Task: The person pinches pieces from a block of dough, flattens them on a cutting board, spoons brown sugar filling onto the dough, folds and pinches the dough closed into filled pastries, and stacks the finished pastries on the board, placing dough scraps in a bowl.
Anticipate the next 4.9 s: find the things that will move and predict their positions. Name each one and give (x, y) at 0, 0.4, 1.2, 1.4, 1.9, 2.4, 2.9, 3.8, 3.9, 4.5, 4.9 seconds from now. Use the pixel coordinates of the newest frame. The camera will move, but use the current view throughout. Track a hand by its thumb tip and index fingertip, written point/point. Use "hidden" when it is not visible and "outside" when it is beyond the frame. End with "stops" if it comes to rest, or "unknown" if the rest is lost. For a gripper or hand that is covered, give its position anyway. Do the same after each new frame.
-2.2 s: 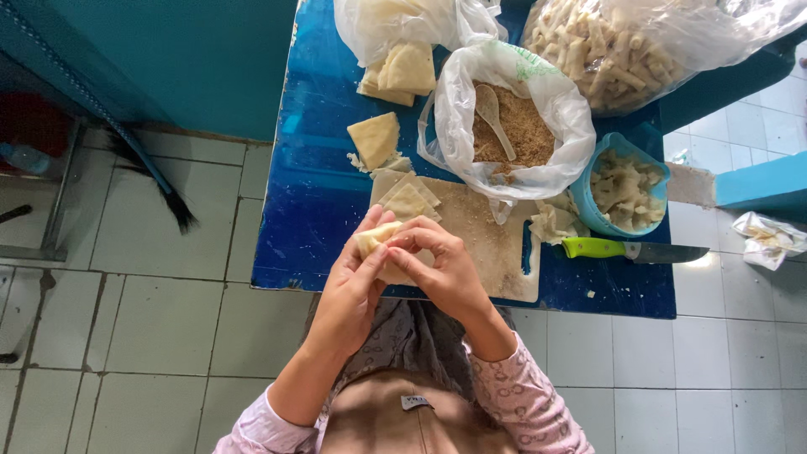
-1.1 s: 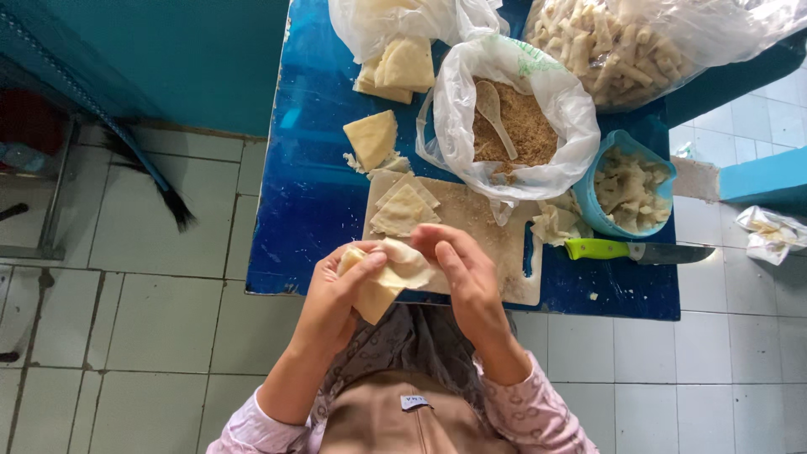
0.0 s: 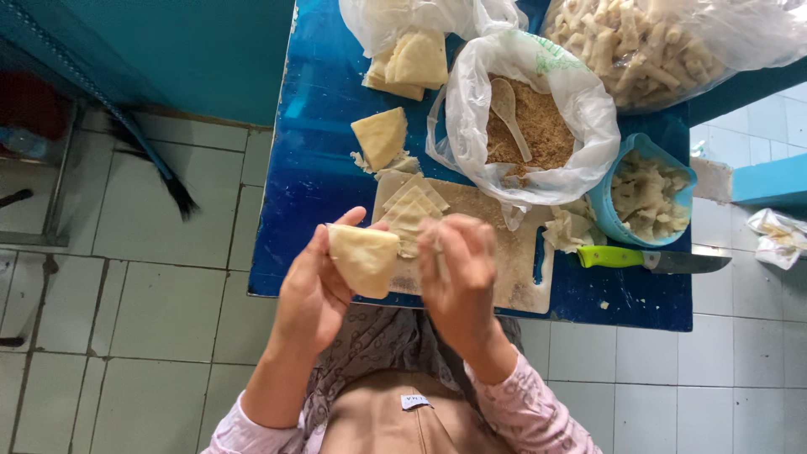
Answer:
stack of triangular dough wrappers: (363, 259) (379, 264) (370, 325) (377, 318) (358, 294) (380, 275) (373, 276) (350, 318) (361, 322) (374, 309) (340, 289)
thin triangular dough wrapper: hidden hidden (401, 281) (416, 278) (405, 251) (408, 247) (408, 247) (408, 247) (408, 247) hidden hidden
thin triangular dough wrapper: hidden hidden hidden hidden hidden hidden (397, 266) (461, 244) (449, 254) (414, 273) (401, 266)
left hand: (319, 229)/(360, 212) (369, 259)/(378, 215) (394, 287)/(403, 278) (396, 280)/(393, 270) (364, 254)/(370, 251) (336, 266)/(358, 220) (360, 264)/(362, 220) (352, 263)/(372, 256) (367, 270)/(386, 265) (395, 276)/(397, 263) (332, 244)/(356, 239)
right hand: (419, 243)/(426, 225) (400, 260)/(402, 258) (433, 288)/(419, 263) (431, 269)/(429, 262) (427, 247)/(431, 244) (376, 304)/(392, 281) (414, 275)/(402, 271) (458, 260)/(458, 247) (446, 269)/(450, 257) (433, 264)/(434, 262) (423, 256)/(426, 245)

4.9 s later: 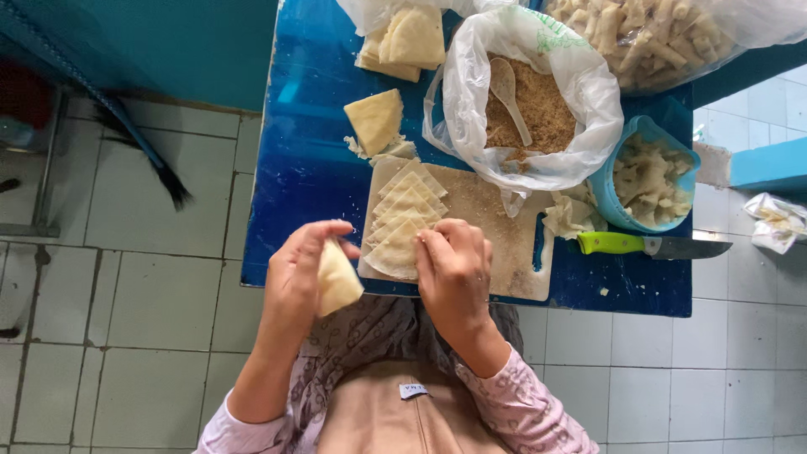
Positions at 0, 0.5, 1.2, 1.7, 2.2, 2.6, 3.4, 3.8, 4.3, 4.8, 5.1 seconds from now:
stack of triangular dough wrappers: (335, 277) (375, 249) (345, 166) (327, 173) stops
thin triangular dough wrapper: hidden hidden (485, 232) (381, 312) (399, 304) (402, 266) (409, 267) stops
knife with lime green handle: (652, 246) (652, 246) (652, 246) (652, 246) (652, 246) (652, 246) (652, 246) (652, 246) (652, 246) (639, 249) (633, 250)
left hand: (326, 231)/(351, 226) (370, 269)/(345, 201) (328, 166)/(326, 108) (375, 268)/(405, 258) (384, 288)/(389, 250) (381, 259)/(373, 244) (299, 228)/(288, 216) (296, 229)/(284, 219) (309, 230)/(296, 217) (326, 226)/(314, 211) (332, 225)/(319, 209)
right hand: (420, 243)/(423, 232) (385, 270)/(392, 254) (508, 233)/(505, 207) (405, 310)/(404, 294) (413, 282)/(414, 277) (417, 251)/(421, 245) (591, 229)/(610, 209) (598, 232)/(623, 220) (613, 239)/(620, 220) (624, 231)/(636, 208) (622, 231)/(631, 212)

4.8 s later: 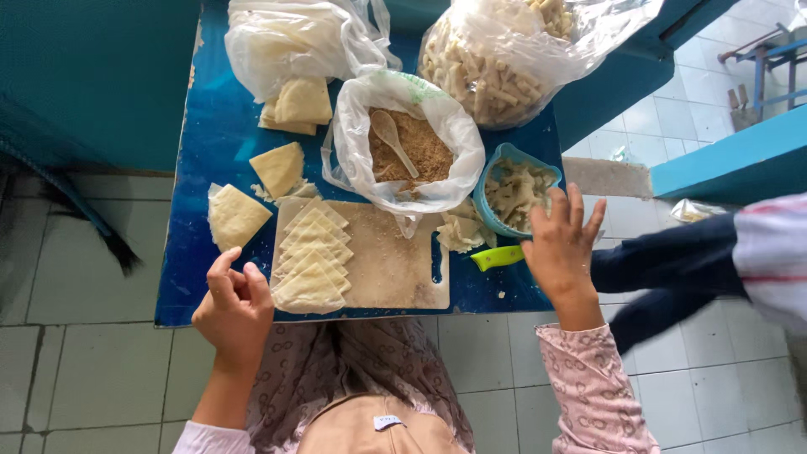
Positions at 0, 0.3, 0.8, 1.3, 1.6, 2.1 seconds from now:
left hand: (249, 264)/(233, 251) (254, 262)/(238, 249) (261, 259)/(248, 245) (310, 293)/(309, 276) stops
right hand: (526, 241)/(531, 220) (527, 242)/(530, 224) (515, 237)/(524, 220) (369, 268)/(317, 253) (372, 264)/(328, 246) (376, 244)/(312, 232)

